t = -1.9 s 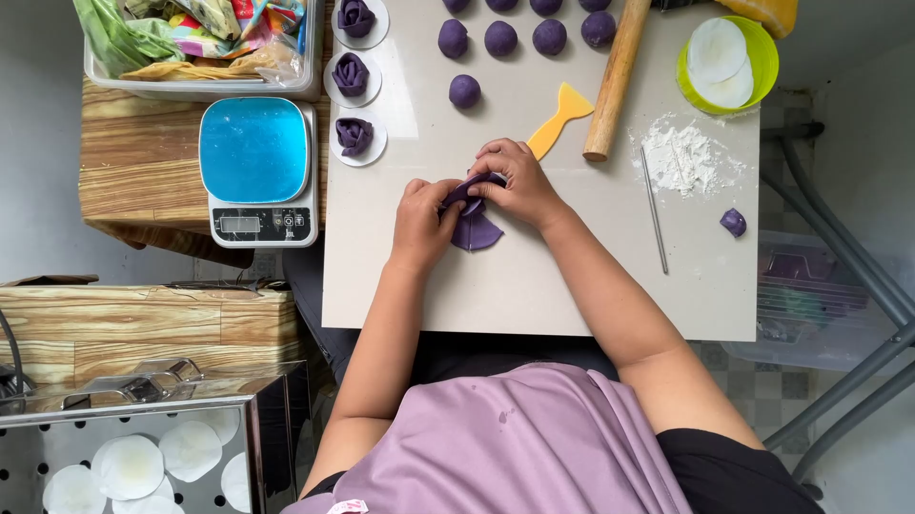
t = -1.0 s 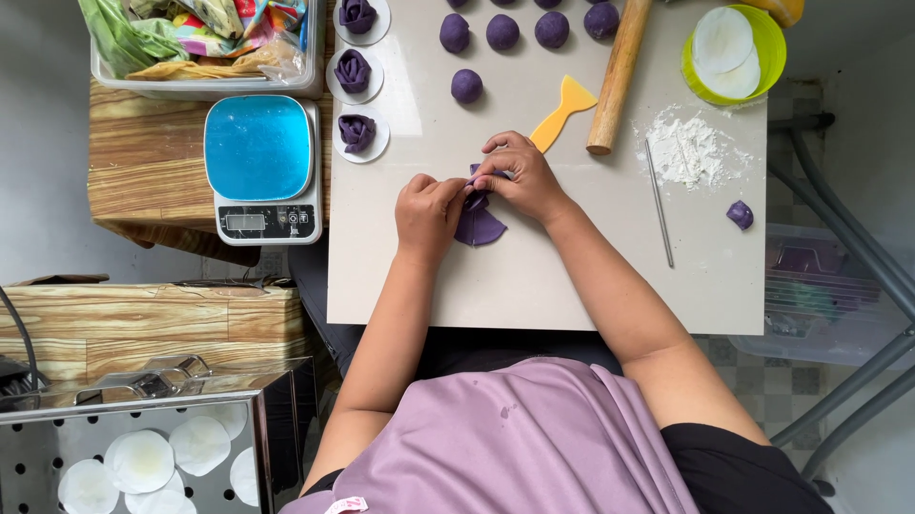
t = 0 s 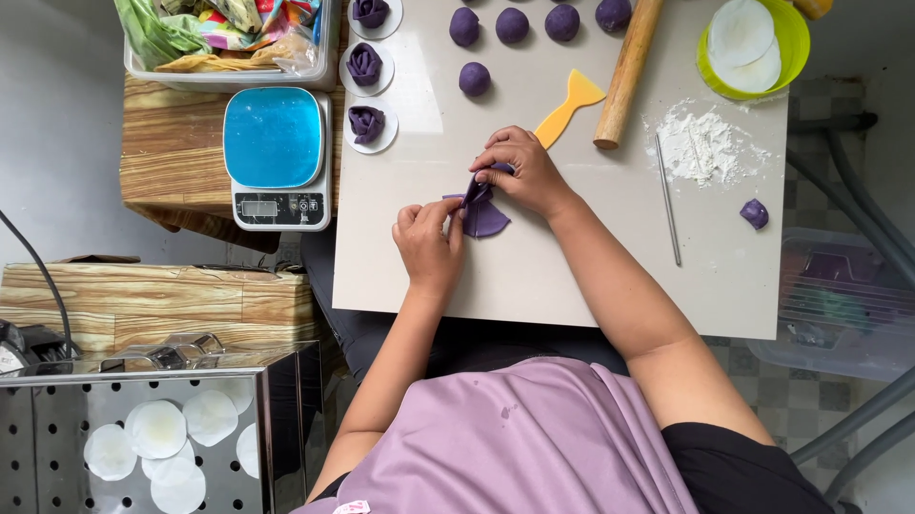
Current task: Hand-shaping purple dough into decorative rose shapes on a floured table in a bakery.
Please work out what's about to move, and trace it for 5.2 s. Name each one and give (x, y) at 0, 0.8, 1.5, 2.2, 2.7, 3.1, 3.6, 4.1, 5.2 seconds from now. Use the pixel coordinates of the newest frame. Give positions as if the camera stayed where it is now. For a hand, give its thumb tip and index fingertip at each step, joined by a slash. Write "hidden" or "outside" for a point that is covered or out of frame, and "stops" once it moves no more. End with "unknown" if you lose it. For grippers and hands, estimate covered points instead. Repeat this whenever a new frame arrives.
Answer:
left hand: (458, 211)/(460, 206) (474, 212)/(466, 192) (474, 214)/(465, 190) (473, 213)/(467, 189) (473, 214)/(469, 191) (475, 216)/(465, 190) (476, 215)/(462, 189) (474, 213)/(465, 190) (482, 202)/(468, 190)
right hand: (473, 177)/(473, 169) (471, 172)/(476, 168) (477, 170)/(478, 168) (482, 173)/(489, 174) (485, 176)/(485, 152) (484, 170)/(490, 161) (487, 162)/(493, 158) (498, 145)/(502, 146) (476, 177)/(480, 179)

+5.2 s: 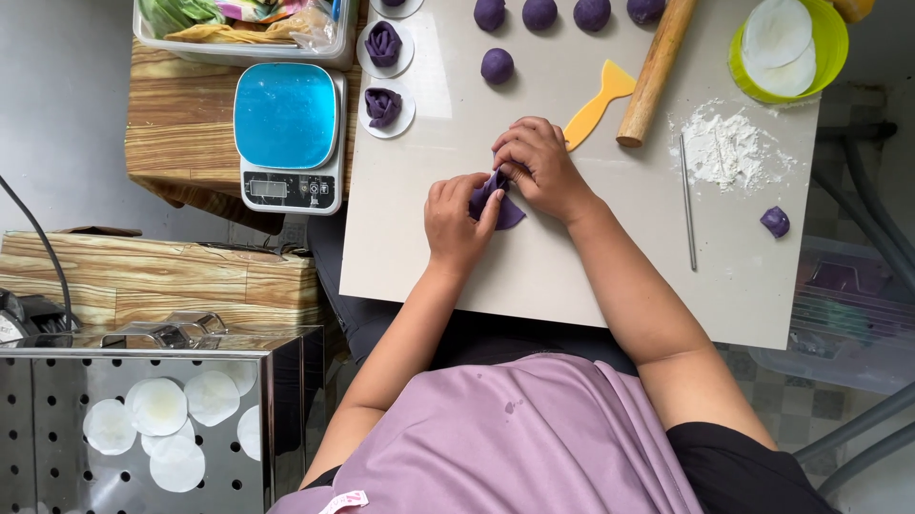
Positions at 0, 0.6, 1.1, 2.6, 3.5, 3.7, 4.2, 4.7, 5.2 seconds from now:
left hand: (501, 192)/(487, 179) (485, 189)/(485, 173) (490, 192)/(493, 172) (501, 199)/(487, 163) (508, 208)/(487, 161) (509, 209)/(486, 159) (505, 207)/(484, 160) (486, 196)/(472, 161) (485, 196)/(471, 162)
right hand: (496, 166)/(499, 169) (494, 162)/(493, 157) (493, 162)/(490, 157) (504, 166)/(494, 146) (504, 157)/(497, 150) (504, 157)/(497, 149) (503, 155)/(496, 149) (531, 127)/(521, 123) (531, 127)/(521, 124)

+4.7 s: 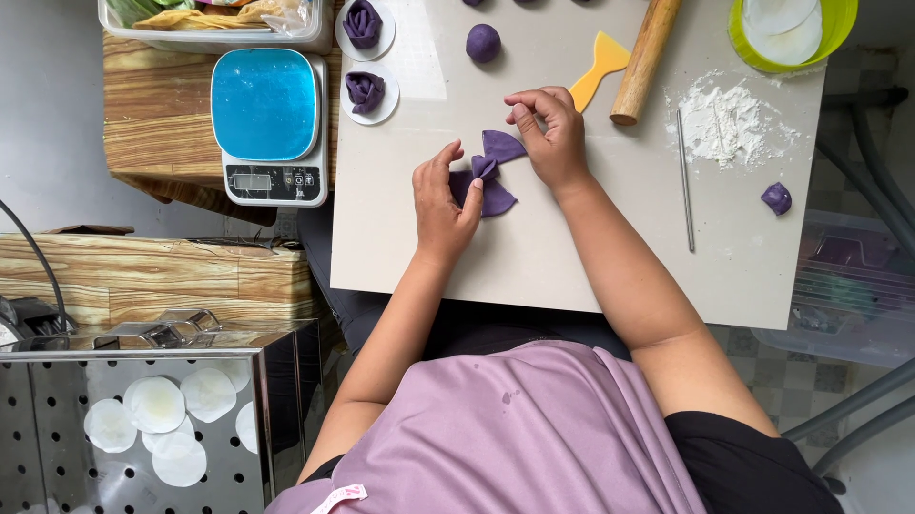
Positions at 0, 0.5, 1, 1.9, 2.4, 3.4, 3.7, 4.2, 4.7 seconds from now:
yellow plastic dough scraper: (593, 77) (593, 77) (595, 78) (580, 101) (582, 100) (582, 100) (582, 100) (569, 96) (566, 102)
left hand: (474, 182)/(458, 146) (473, 182)/(457, 146) (462, 179)/(451, 146) (467, 184)/(454, 149) (491, 198)/(472, 149) (488, 192)/(467, 145) (488, 195)/(469, 146) (459, 183)/(449, 149) (485, 201)/(470, 151)
right hand: (517, 106)/(508, 103) (517, 107)/(508, 103) (519, 109)/(527, 110) (524, 147)/(522, 146) (503, 161)/(490, 150) (484, 151)/(491, 152) (485, 151)/(494, 156) (510, 129)/(509, 132) (489, 159)/(482, 147)

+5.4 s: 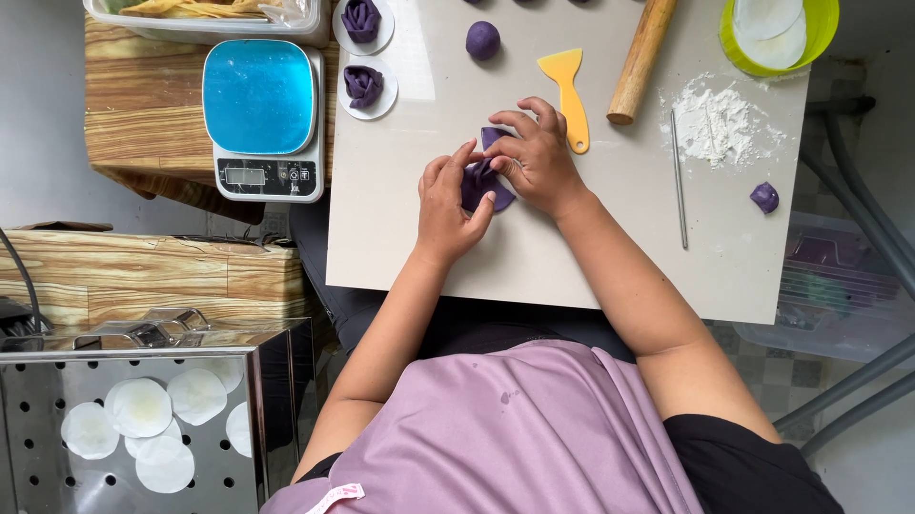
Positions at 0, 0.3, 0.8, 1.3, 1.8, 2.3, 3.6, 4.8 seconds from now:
left hand: (491, 198)/(474, 142) (466, 181)/(454, 143) (457, 176)/(448, 141) (460, 180)/(457, 149) (495, 199)/(489, 171) (488, 193)/(485, 193) (505, 207)/(491, 194) (496, 204)/(484, 199)
right hand: (486, 165)/(489, 155) (518, 126)/(514, 128) (494, 211)/(503, 199) (486, 207)/(498, 199) (492, 188)/(498, 182) (491, 199)/(496, 172) (491, 184)/(501, 183) (495, 180)/(502, 179)

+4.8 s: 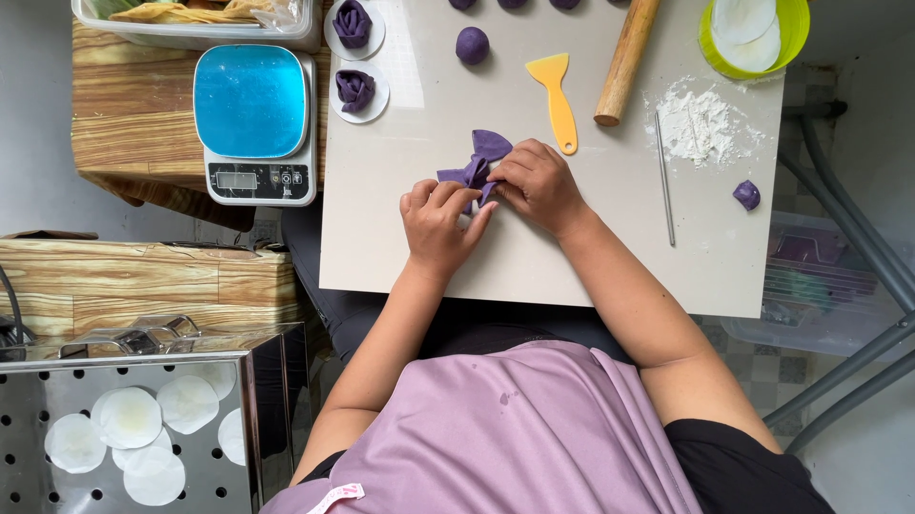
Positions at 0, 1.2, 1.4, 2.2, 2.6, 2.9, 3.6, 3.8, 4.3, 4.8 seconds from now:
left hand: (489, 203)/(477, 199) (478, 194)/(476, 194) (475, 192)/(475, 190) (468, 201)/(462, 193) (460, 188)/(460, 184) (462, 178)/(460, 176) (458, 181)/(456, 179) stops

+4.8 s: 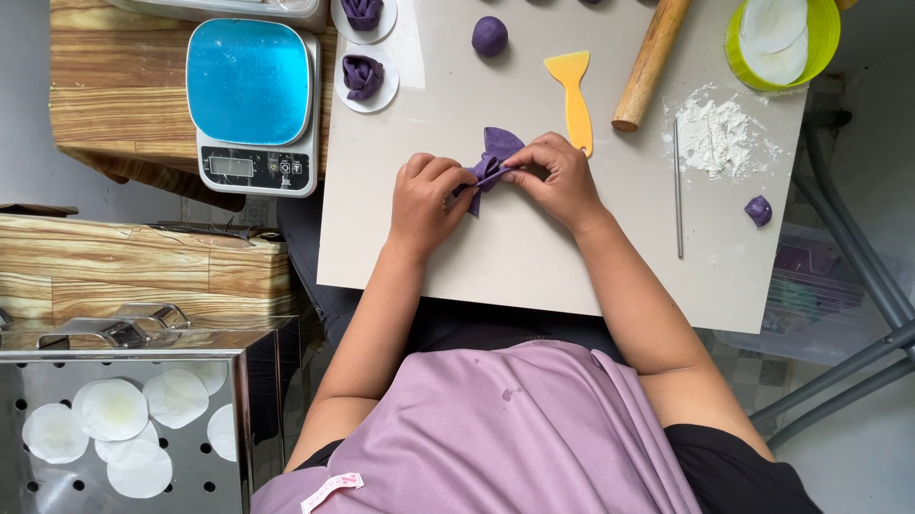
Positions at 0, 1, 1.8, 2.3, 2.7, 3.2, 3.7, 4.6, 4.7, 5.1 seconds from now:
left hand: (468, 186)/(470, 182) (462, 180)/(468, 187) (461, 182)/(459, 184) (470, 187)/(466, 184) (456, 179)/(453, 168) (457, 181)/(452, 170) (445, 174)/(450, 166) (452, 194)/(461, 182) (460, 208)/(469, 191) (470, 202)/(466, 198)
right hand: (503, 173)/(507, 165) (504, 162)/(504, 171) (507, 157)/(506, 158) (510, 163)/(503, 161) (525, 155)/(512, 146) (516, 150)/(519, 133) (477, 220)/(481, 190) (461, 211)/(476, 203) (463, 206)/(477, 198) (472, 197)/(482, 189)

